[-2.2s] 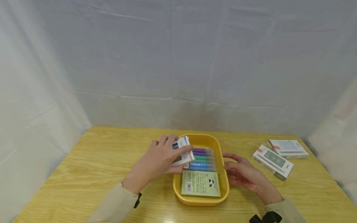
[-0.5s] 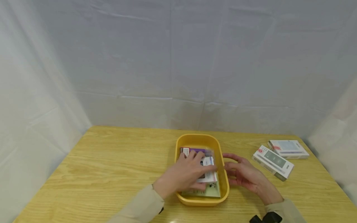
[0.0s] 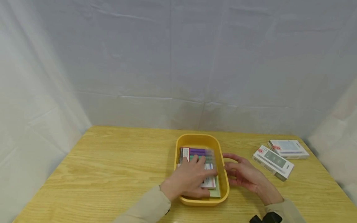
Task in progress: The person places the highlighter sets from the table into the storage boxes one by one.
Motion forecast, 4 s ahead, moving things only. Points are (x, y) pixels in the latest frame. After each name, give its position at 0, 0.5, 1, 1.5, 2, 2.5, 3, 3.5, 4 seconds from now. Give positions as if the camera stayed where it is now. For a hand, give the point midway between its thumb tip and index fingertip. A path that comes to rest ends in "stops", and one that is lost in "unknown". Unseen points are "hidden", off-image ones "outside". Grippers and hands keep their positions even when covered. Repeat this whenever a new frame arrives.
left hand: (209, 179) (209, 181) (211, 182) (187, 155) (172, 156) stops
right hand: (216, 158) (216, 158) (216, 158) (216, 158) (216, 158) (217, 158) (219, 156) (226, 157) (237, 156)

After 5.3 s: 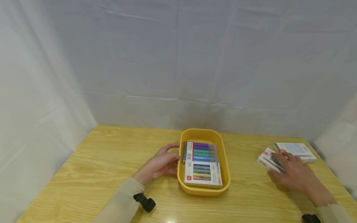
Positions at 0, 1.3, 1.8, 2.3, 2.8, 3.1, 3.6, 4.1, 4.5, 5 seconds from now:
white pen box with dark gray panel: (277, 164) (276, 166) (276, 165) (273, 162) (269, 160) (265, 158) (255, 152) (247, 149) (240, 149) (231, 148)
right hand: (262, 162) (259, 164) (260, 164) (257, 163) (254, 162) (248, 159) (237, 154) (232, 153) (225, 152) (218, 152)

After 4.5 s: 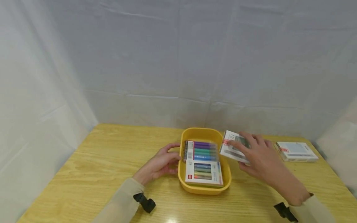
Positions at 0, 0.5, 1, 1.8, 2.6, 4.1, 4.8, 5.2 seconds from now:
white pen box with dark gray panel: (240, 148) (232, 148) (223, 148) (213, 154) (207, 163) (204, 170) stops
right hand: (226, 152) (219, 152) (210, 152) (200, 160) (195, 168) (194, 176) (200, 169) (206, 166)

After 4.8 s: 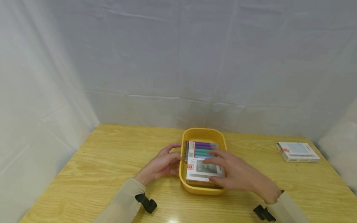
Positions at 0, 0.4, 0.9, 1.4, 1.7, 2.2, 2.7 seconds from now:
right hand: (201, 169) (208, 166) (216, 162) (227, 158) (236, 156) (253, 151) (263, 149)

